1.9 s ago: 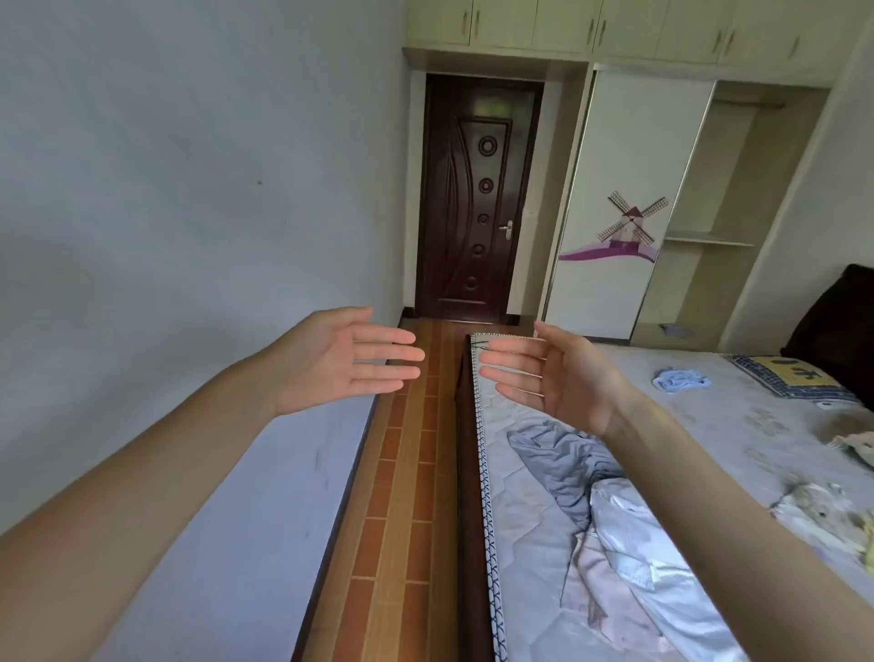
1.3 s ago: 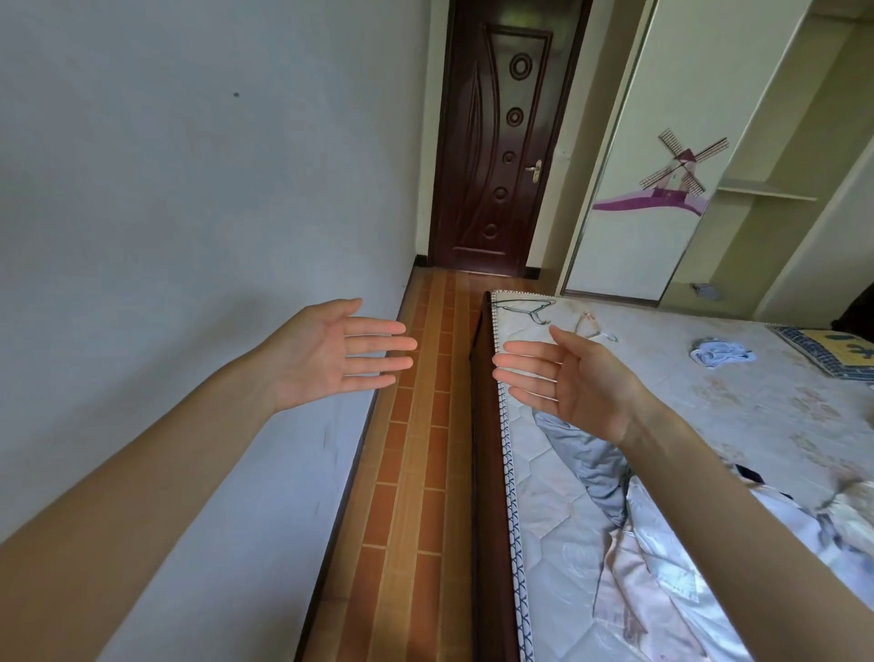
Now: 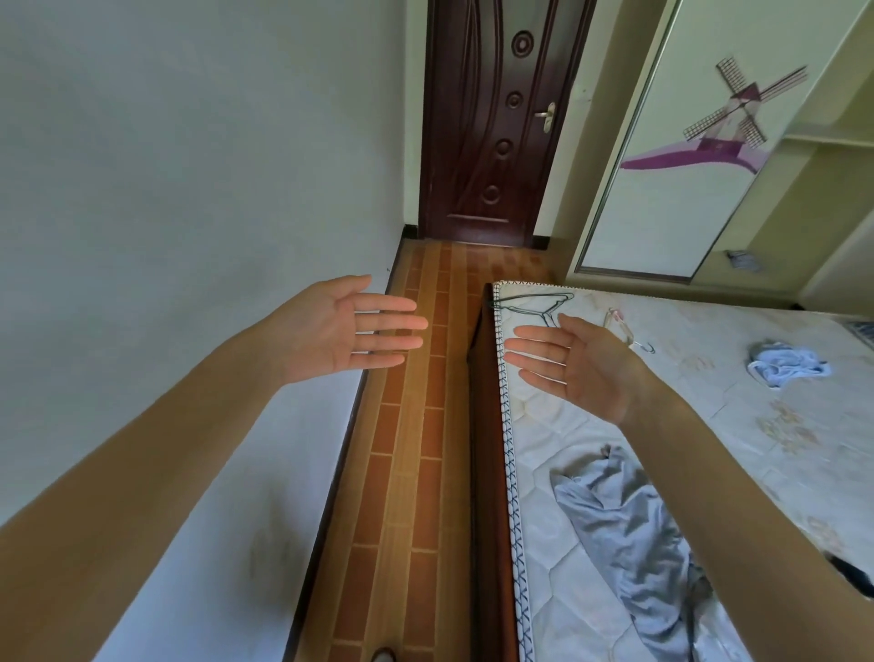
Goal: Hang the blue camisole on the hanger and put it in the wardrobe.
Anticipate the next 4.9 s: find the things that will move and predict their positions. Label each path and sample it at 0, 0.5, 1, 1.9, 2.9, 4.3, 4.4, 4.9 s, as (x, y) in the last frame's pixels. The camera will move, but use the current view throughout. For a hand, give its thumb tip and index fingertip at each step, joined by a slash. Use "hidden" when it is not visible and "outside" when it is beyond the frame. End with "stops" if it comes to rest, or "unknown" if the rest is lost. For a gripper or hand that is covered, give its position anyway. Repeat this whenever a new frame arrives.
left hand: (372, 282)/(410, 308) (363, 217)/(388, 239) (401, 180)/(417, 198) (414, 143)/(427, 160) (425, 115)/(433, 127) (502, 104)/(506, 116) (509, 105)/(513, 116) (558, 104)/(560, 115)
right hand: (553, 318)/(512, 333) (491, 256)/(464, 267) (502, 204)/(478, 214) (482, 153)/(465, 163) (472, 129)/(459, 136) (536, 122)/(525, 129) (543, 124)/(531, 130) (585, 126)/(574, 131)

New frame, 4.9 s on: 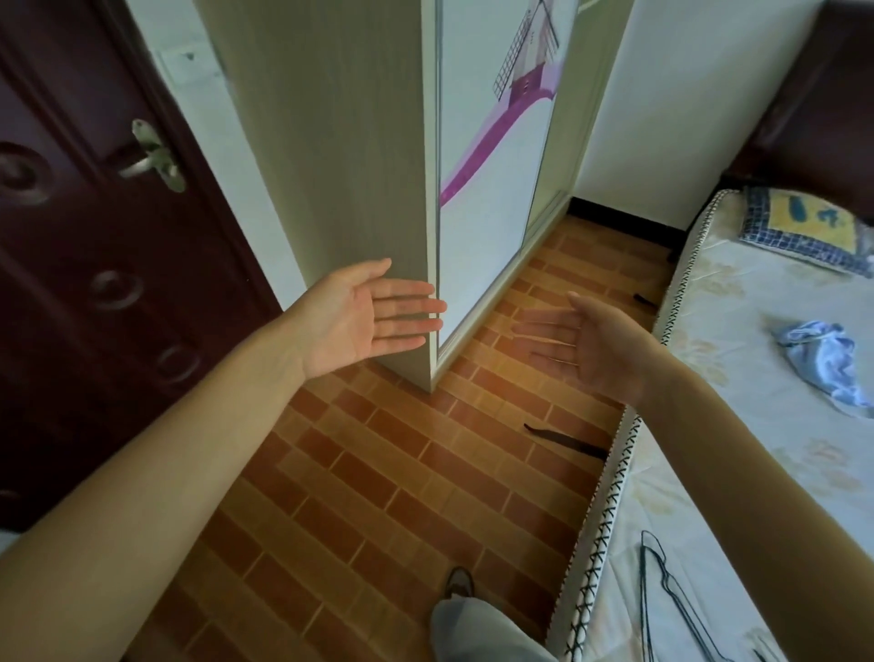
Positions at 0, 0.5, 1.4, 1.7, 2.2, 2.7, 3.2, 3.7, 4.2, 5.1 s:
left hand: (392, 265)/(429, 294) (513, 185)/(533, 214) (583, 117)/(596, 142) (606, 108)/(619, 132) (679, 80)/(688, 105) (711, 78)/(717, 101) (740, 59)/(742, 82) (816, 81)/(812, 104) outside outside
right hand: (563, 296)/(520, 321) (649, 237)/(605, 252) (672, 173)/(636, 178) (688, 158)/(653, 163) (762, 121)/(730, 127) (781, 123)/(750, 128) (798, 100)/(769, 105) (853, 136)/(824, 139) outside outside/(868, 275)

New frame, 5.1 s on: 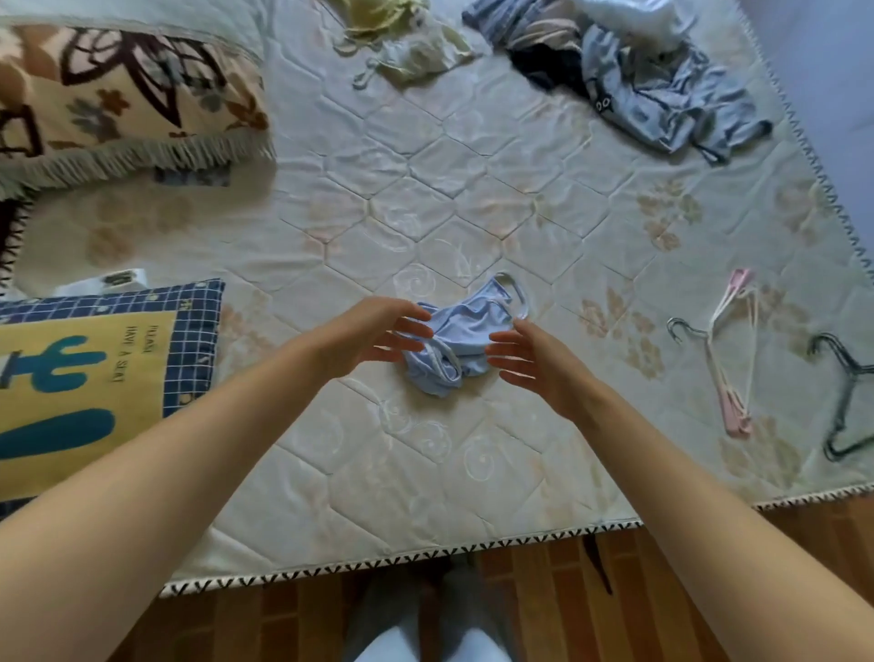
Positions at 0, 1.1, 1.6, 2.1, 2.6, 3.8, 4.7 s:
light blue camisole: (460, 337) (462, 335) (481, 330) (561, 285) (601, 549) hidden hidden
left hand: (419, 310)/(432, 322) (436, 334)/(440, 340) (438, 257)/(439, 264) (404, 98)/(431, 102) unknown
right hand: (511, 320)/(486, 341) (510, 300)/(513, 297) (555, 244)/(549, 245) (750, 116)/(710, 75) unknown

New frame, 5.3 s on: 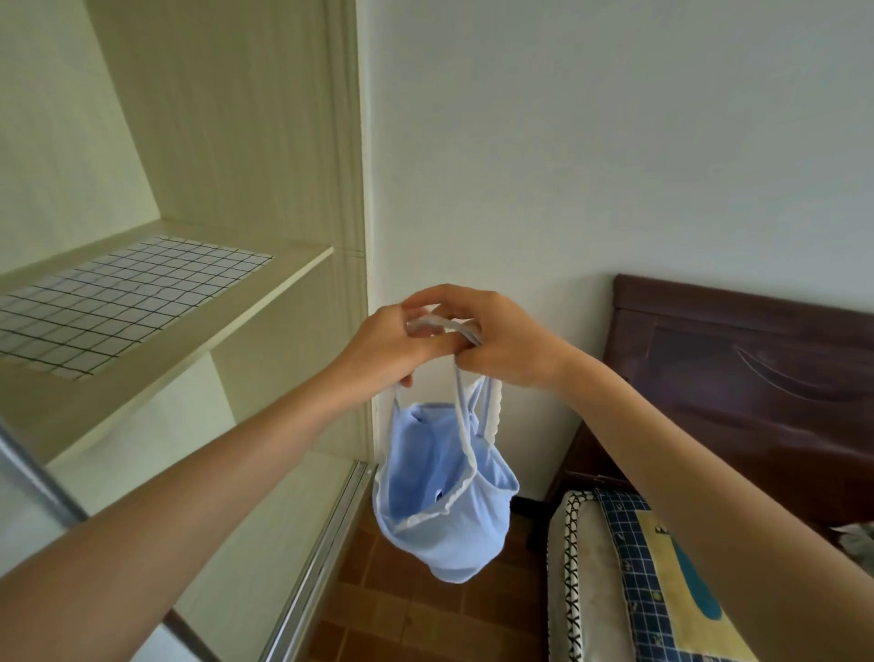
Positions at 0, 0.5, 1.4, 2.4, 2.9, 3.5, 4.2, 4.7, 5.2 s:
light blue camisole: (444, 489) (439, 459) (484, 475) (235, 505) outside hidden hidden hidden hidden
left hand: (470, 338)/(458, 331) (448, 298)/(453, 310) (422, 304)/(446, 305) (113, 353)/(102, 369) unknown
right hand: (470, 356)/(407, 309) (485, 314)/(497, 297) (586, 327)/(570, 304) (239, 323)/(222, 321) outside unknown

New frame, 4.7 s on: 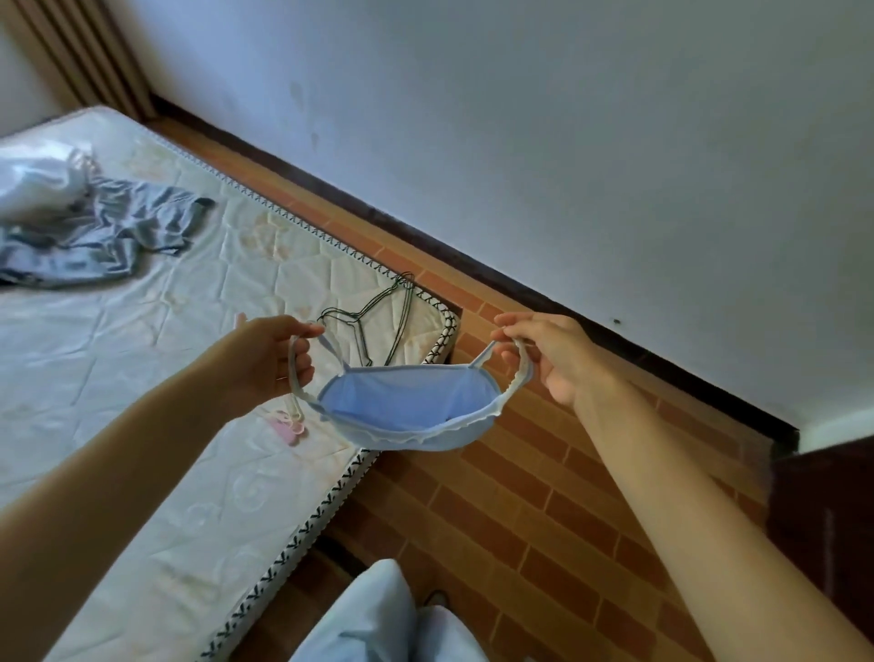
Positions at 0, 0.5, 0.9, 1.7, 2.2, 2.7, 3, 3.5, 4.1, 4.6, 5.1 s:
light blue camisole: (410, 407) (404, 348) (385, 316) (383, 341) (375, 317) (367, 296) (365, 258) (335, 138) (365, 160) (386, 145) (346, 162)
black wire hanger: (376, 325) (376, 325) (376, 325) (367, 318) (366, 323) (381, 319) (385, 282) (420, 39) outside outside outside
left hand: (313, 330)/(324, 333) (331, 296)/(336, 297) (338, 286)/(344, 285) (338, 293)/(342, 290) (336, 298)/(343, 297) (331, 276)/(341, 276) (328, 246)/(341, 247) (307, 25)/(331, 35) (336, 13)/outside (368, 52)/(349, 20) (320, 17)/(326, 2)
right hand: (505, 334)/(495, 326) (462, 285)/(454, 286) (428, 277)/(423, 279) (387, 289)/(385, 290) (398, 308)/(390, 299) (395, 291)/(397, 293) (414, 254)/(411, 257) (478, 58)/(474, 64) outside outside outside

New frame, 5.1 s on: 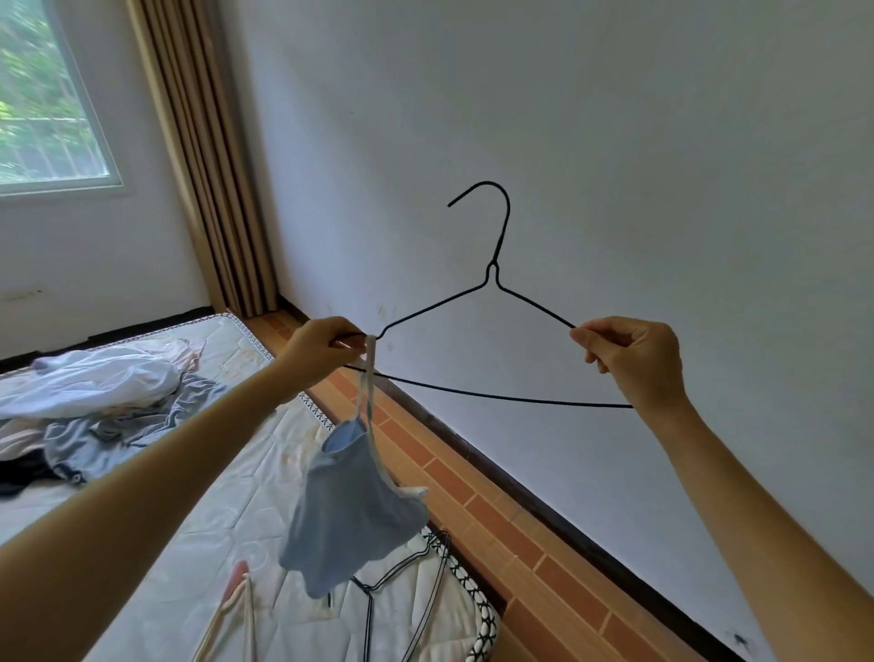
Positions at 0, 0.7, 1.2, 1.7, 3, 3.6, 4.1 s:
light blue camisole: (348, 508) (366, 489) (358, 464) (409, 470) (402, 423) (385, 464) (401, 431)
black wire hanger: (492, 328) (472, 298) (510, 278) (494, 246) (421, 277) (401, 272) (375, 280)
left hand: (357, 353)/(364, 344) (355, 309)/(357, 314) (382, 256)/(383, 257) (357, 235)/(359, 233) (285, 275)/(287, 269) (268, 299)/(272, 299) (248, 316)/(249, 314)
right hand: (574, 328)/(576, 338) (545, 304)/(547, 302) (402, 430)/(406, 405) (425, 461)/(420, 455) (486, 392)/(502, 399) (513, 330)/(514, 338) (559, 310)/(553, 318)

